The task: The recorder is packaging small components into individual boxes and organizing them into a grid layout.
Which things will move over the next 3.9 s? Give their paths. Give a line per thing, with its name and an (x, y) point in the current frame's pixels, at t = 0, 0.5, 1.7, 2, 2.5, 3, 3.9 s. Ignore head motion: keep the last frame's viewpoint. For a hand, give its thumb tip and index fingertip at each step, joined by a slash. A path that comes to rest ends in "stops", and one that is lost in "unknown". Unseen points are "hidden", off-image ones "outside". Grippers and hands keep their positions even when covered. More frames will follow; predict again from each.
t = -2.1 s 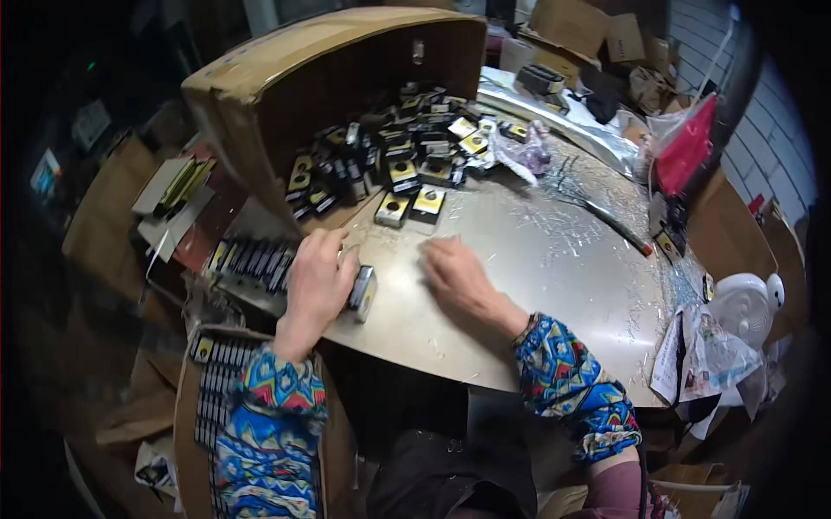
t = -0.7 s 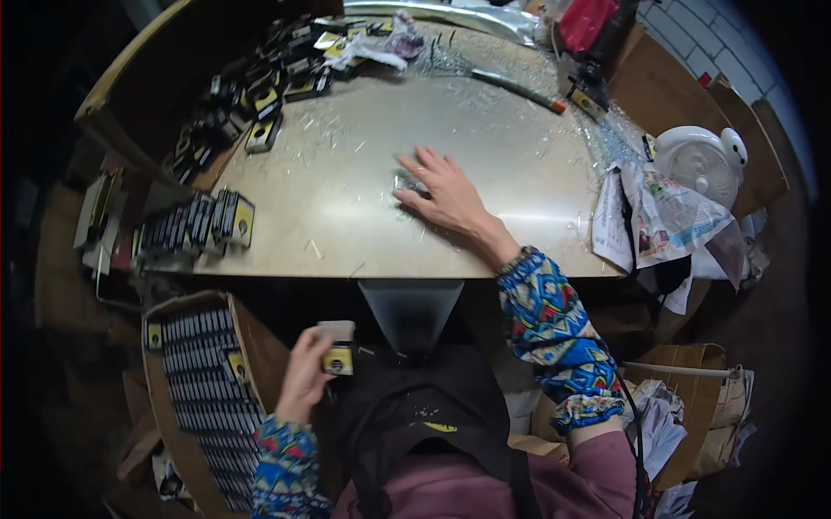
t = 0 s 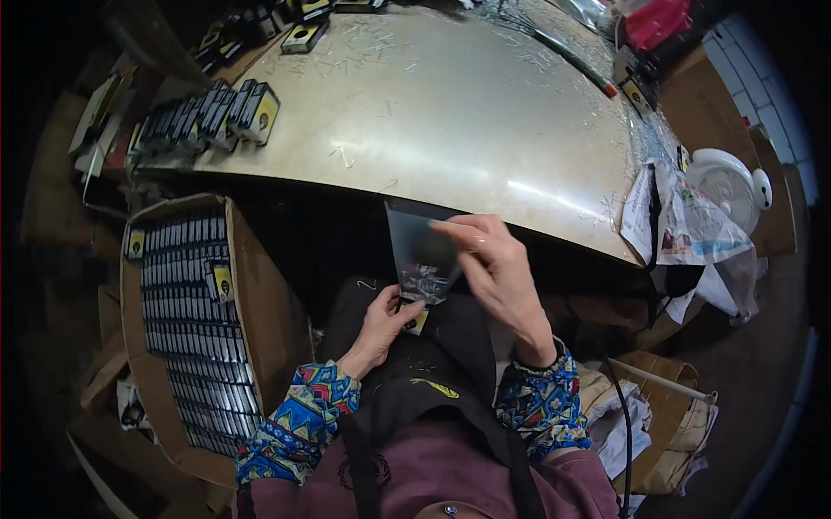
small black and yellow box: (414, 317) (397, 309) (421, 275) (418, 273) (416, 272) (409, 262) (281, 112)
left hand: (419, 304)/(412, 289) (402, 318)/(389, 286) (433, 294)/(409, 241) (433, 288)/(407, 241) (427, 285)/(406, 245) (420, 272)/(402, 246) (293, 60)/(278, 50)
right hand: (462, 249)/(439, 224) (426, 306)/(421, 282) (433, 256)/(440, 221) (423, 284)/(424, 261) (430, 269)/(428, 255) (420, 278)/(420, 263) (349, 58)/(359, 41)

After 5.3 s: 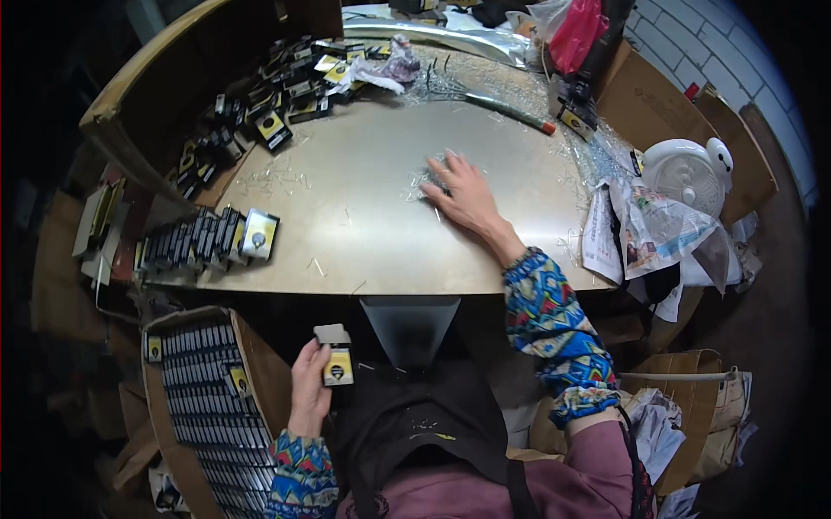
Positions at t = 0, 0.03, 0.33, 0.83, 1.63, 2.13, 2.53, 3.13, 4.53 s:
small black and yellow box: (336, 362) (342, 364) (402, 387) (409, 391) (390, 373) (390, 346) (391, 346) (384, 336) (391, 340)
left hand: (321, 345)/(326, 334) (330, 350)/(332, 339) (395, 374)/(397, 367) (405, 382)/(405, 371) (413, 378)/(375, 334) (408, 359)/(376, 322) (412, 352)/(369, 312) (411, 346)/(365, 307) (404, 356)/(380, 322)
right hand: (433, 189)/(440, 165) (418, 196)/(423, 170) (382, 263)/(383, 233) (439, 333)/(408, 319) (415, 359)/(407, 343) (401, 341)/(398, 302) (393, 340)/(391, 325) (411, 340)/(407, 315) (403, 339)/(401, 329)

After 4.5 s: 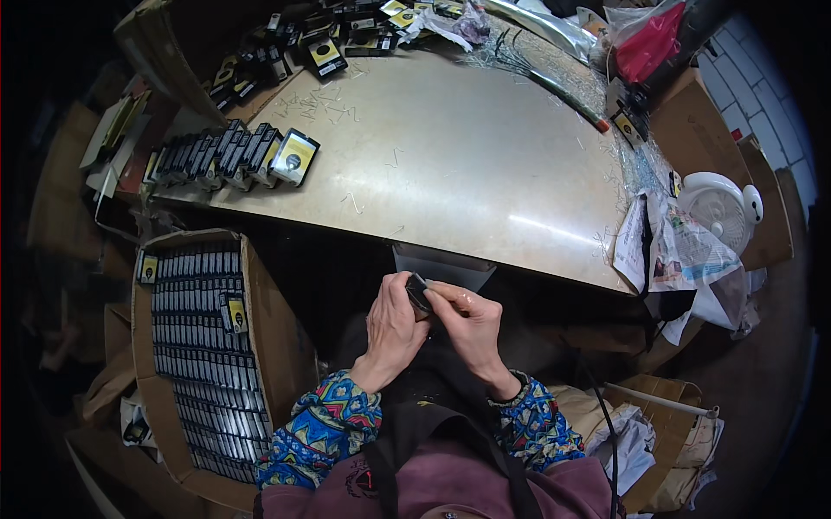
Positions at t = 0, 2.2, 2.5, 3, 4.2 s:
small black and yellow box: (418, 295) (316, 152) stops
small black and yellow box: (325, 54) (301, 87) (330, 138) (332, 276) (418, 350)
left hand: (422, 315)/(408, 274) (280, 70)/(299, 78) (321, 112)/(341, 131) (318, 242)/(333, 244) (418, 330)/(422, 323)
right hand: (430, 296)/(429, 285) (523, 138)/(531, 124) (574, 143)/(584, 138) (504, 161)/(514, 132) (471, 224)/(474, 193)

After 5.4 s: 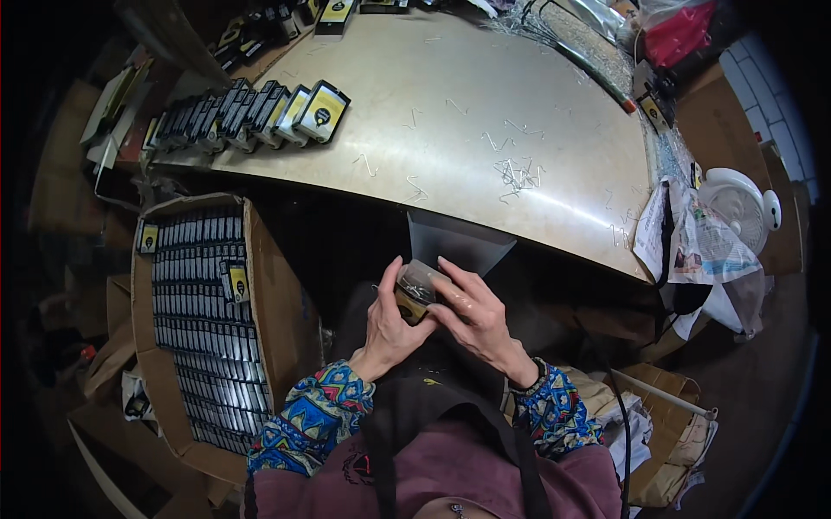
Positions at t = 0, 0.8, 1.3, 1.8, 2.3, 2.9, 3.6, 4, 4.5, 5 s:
small black and yellow box: (414, 297) (424, 287) (426, 278) (436, 265) (368, 126) stops
small black and yellow box: (335, 13) (335, 13) (335, 13) (335, 13) (335, 13) (338, 29) (404, 85) (389, 235) (372, 299) (428, 322)
left hand: (439, 314)/(398, 260) (439, 298)/(417, 259) (435, 290)/(418, 254) (450, 279)/(432, 231) (323, 62)/(332, 32) (318, 37)/(345, 16) (419, 86)/(411, 80) (361, 199)/(384, 189) (366, 279)/(371, 268) (428, 306)/(429, 295)
right hand: (432, 310)/(433, 280) (438, 295)/(437, 268) (440, 280)/(438, 263) (449, 264)/(449, 246) (547, 106)/(563, 89) (574, 74)/(585, 64) (557, 171)/(570, 148) (493, 169)/(493, 140) (504, 149)/(505, 117) (431, 174)/(443, 140)

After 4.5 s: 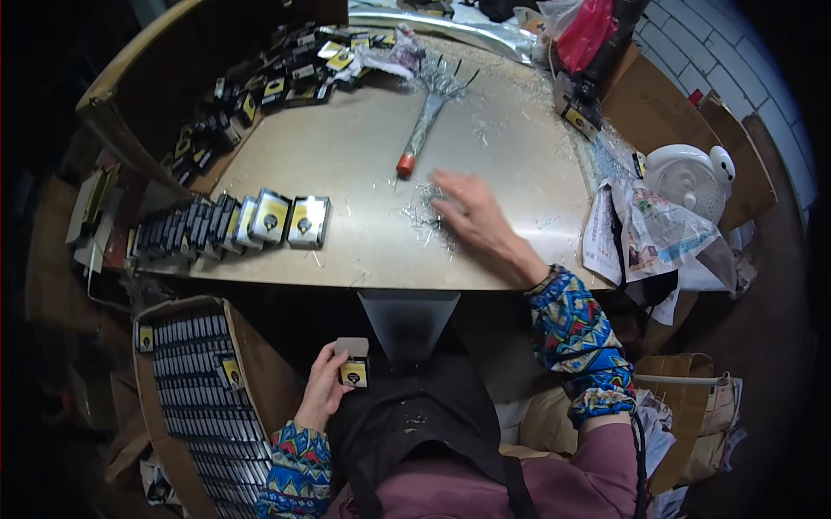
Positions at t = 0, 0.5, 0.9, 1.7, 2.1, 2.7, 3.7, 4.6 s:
small black and yellow box: (352, 368) (407, 380) (407, 385) (411, 380) (377, 375) (386, 348) (373, 343) (376, 339)
left hand: (344, 352)/(347, 341) (405, 366)/(404, 355) (404, 368)/(405, 358) (430, 383)/(402, 357) (394, 388)/(362, 347) (400, 361)/(361, 321) (398, 349)/(359, 321) (393, 346)/(364, 321)
right hand: (437, 209)/(433, 179) (375, 250)/(381, 216) (515, 223)/(523, 201) (425, 341)/(406, 319) (413, 368)/(406, 352) (394, 352)/(388, 339) (395, 337)/(389, 318) (387, 334)/(383, 320)

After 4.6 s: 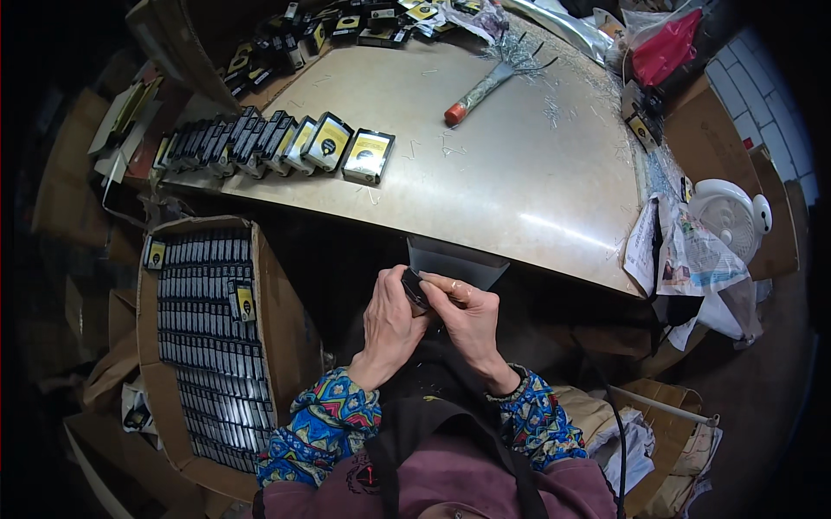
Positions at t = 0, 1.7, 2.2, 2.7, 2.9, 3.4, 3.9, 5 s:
hand rake with red-tipped handle: (487, 86) (556, 94) (584, 82) (609, 130) (614, 148) (598, 115) (587, 131) (624, 182)
crumpled white and purple cloth: (473, 19) (473, 19) (473, 19) (497, 51) (514, 23) outside (464, 45) (436, 48)
pile of small metal pins: hidden (535, 48) (572, 76) (580, 73) (580, 73) (580, 73) (580, 73) (441, 74)
left hand: (426, 303)/(404, 270) (398, 171)/(397, 145) (432, 153)/(433, 122) (512, 90)/(512, 60) (507, 47)/(502, 31) outside (468, 107)/(471, 74) (411, 64)/(413, 63)
right hand: (426, 289)/(425, 272) (551, 130)/(549, 122) (587, 124)/(591, 99) (605, 175)/(615, 155) (611, 184)/(619, 166) (599, 171)/(616, 146) (593, 185)/(608, 159) (434, 96)/(462, 68)

